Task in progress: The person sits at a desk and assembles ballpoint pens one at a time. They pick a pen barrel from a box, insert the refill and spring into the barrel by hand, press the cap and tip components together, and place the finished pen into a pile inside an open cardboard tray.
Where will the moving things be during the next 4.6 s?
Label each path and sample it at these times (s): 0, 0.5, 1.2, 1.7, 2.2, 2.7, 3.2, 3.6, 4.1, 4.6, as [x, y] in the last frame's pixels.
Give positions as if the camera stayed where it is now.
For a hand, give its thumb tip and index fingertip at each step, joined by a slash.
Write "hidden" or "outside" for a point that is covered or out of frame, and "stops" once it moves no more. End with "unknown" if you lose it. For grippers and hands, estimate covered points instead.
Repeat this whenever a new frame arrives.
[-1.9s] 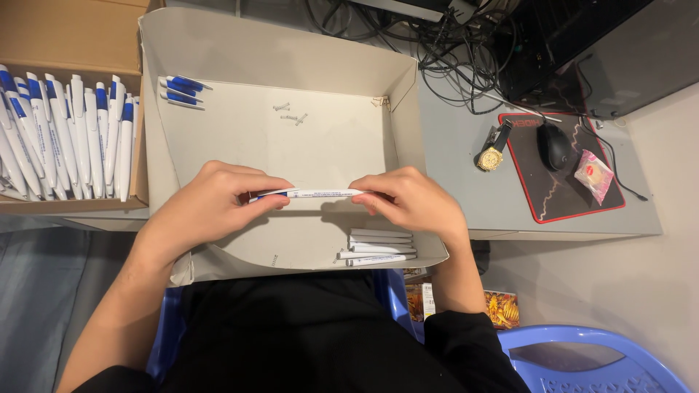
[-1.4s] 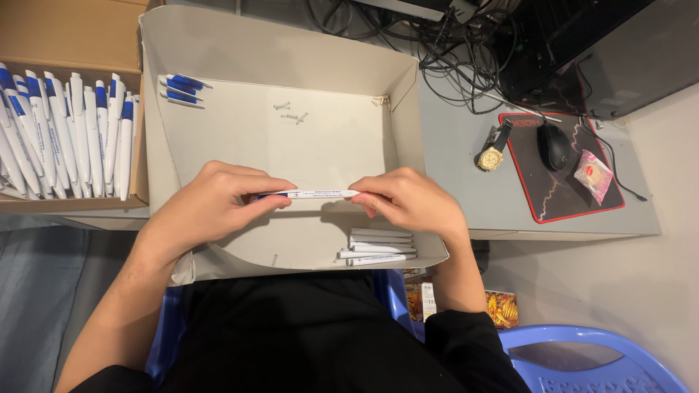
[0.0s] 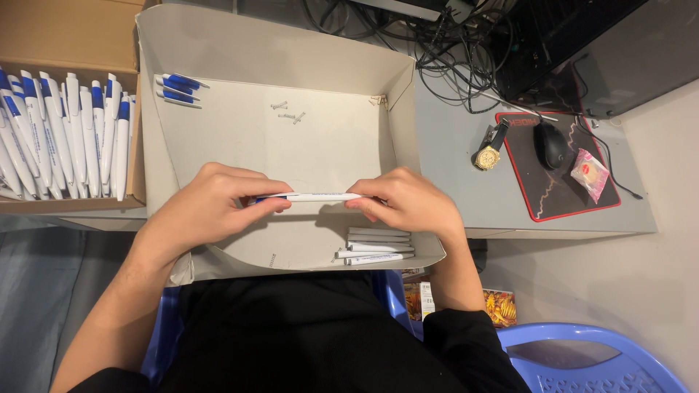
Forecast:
right hand: [352, 201]/[360, 211] [351, 201]/[363, 215] [352, 200]/[357, 219] [354, 197]/[346, 198] [350, 200]/[346, 209] [347, 200]/[361, 220] [355, 201]/[346, 192] [353, 198]/[344, 201] [353, 197]/[342, 196] [354, 199]/[346, 193]

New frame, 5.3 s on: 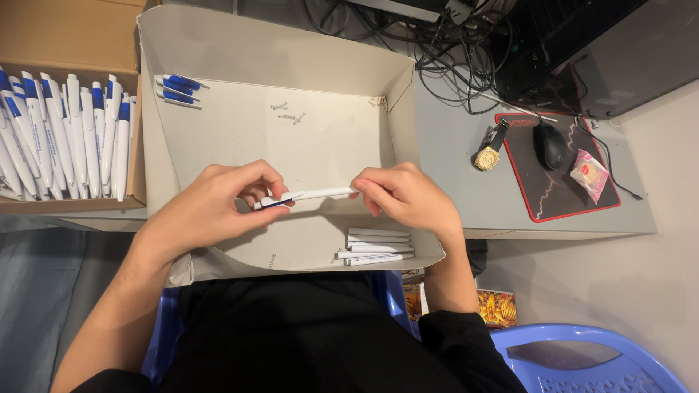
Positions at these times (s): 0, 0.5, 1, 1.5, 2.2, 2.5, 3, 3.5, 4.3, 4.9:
left hand: [282, 213]/[278, 199] [282, 206]/[288, 191] [281, 209]/[296, 198] [283, 205]/[302, 195] [286, 212]/[303, 200] [283, 206]/[301, 194] [285, 211]/[302, 199] [281, 206]/[297, 197] [281, 203]/[298, 201] [284, 212]/[300, 192]
right hand: [356, 181]/[361, 205] [353, 197]/[342, 198] [348, 194]/[345, 208] [344, 203]/[339, 202] [344, 193]/[352, 213] [343, 205]/[337, 199] [346, 192]/[344, 206] [348, 201]/[341, 192] [350, 199]/[343, 193] [350, 187]/[351, 204]

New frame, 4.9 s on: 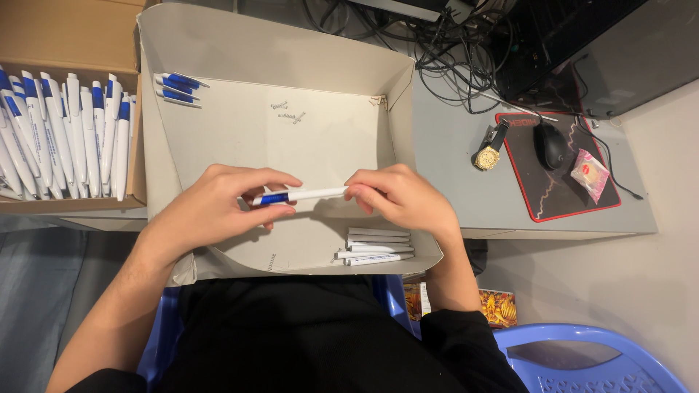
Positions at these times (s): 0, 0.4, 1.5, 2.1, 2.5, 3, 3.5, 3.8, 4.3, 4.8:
left hand: [285, 212]/[300, 191] [279, 200]/[297, 185] [280, 196]/[303, 187] [281, 201]/[302, 190] [281, 203]/[303, 190] [284, 200]/[303, 193] [282, 205]/[299, 193] [282, 198]/[298, 193] [282, 203]/[298, 195] [281, 205]/[297, 195]
right hand: [350, 186]/[352, 203] [355, 183]/[355, 203] [348, 198]/[343, 201] [347, 195]/[351, 213] [348, 192]/[362, 217] [351, 196]/[342, 199] [349, 191]/[364, 213] [350, 198]/[345, 199] [351, 195]/[357, 210] [349, 198]/[367, 221]

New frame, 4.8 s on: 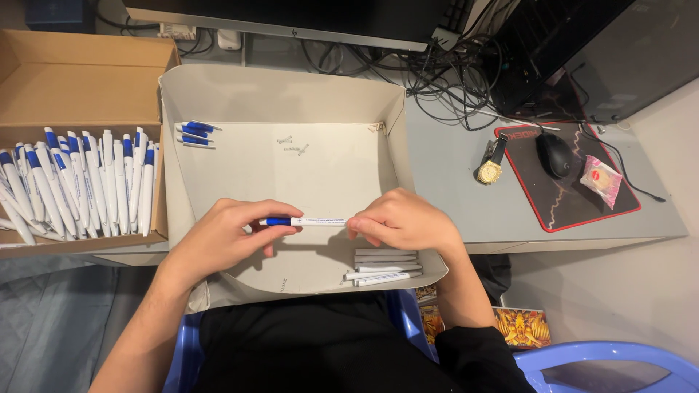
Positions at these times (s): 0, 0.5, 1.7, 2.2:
white ballpoint pen with blue top: [316, 222] [315, 218] [86, 167] [58, 179]
left hand: [287, 232]/[301, 222] [288, 226]/[296, 222] [81, 138]/[83, 145] [66, 142]/[58, 134]
right hand: [349, 221]/[368, 242] [350, 223]/[359, 233] [354, 225]/[349, 227] [354, 226]/[349, 229]

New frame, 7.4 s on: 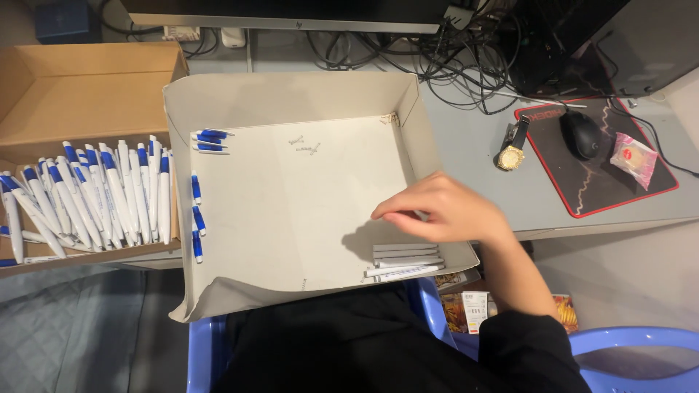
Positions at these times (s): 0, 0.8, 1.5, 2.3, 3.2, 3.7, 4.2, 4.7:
left hand: [95, 198]/[93, 184] [250, 280]/[254, 263] [261, 294]/[262, 286] [244, 285]/[251, 293] [239, 284]/[248, 294] [239, 285]/[248, 293] [234, 283]/[242, 293] [228, 288]/[236, 294]
right hand: [388, 211]/[372, 219] [385, 226]/[378, 221] [381, 222]/[372, 219] [382, 216]/[373, 214] [382, 215]/[373, 213] [381, 217]/[372, 215] stops

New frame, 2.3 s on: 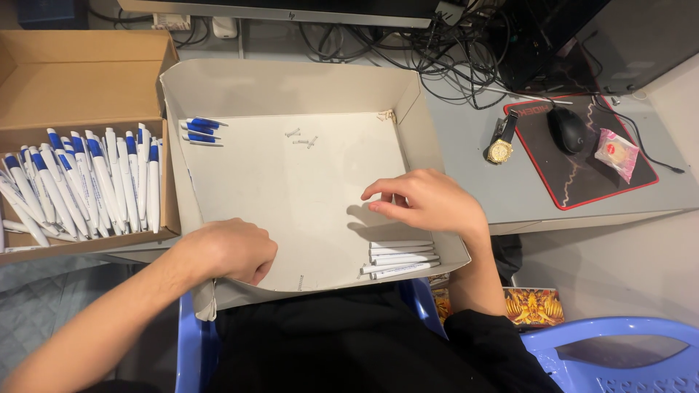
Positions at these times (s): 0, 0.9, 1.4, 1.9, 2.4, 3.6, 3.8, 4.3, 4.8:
left hand: [237, 275]/[244, 283] [232, 275]/[242, 285] [232, 276]/[241, 284] [227, 274]/[235, 284] [221, 279]/[228, 286] stops

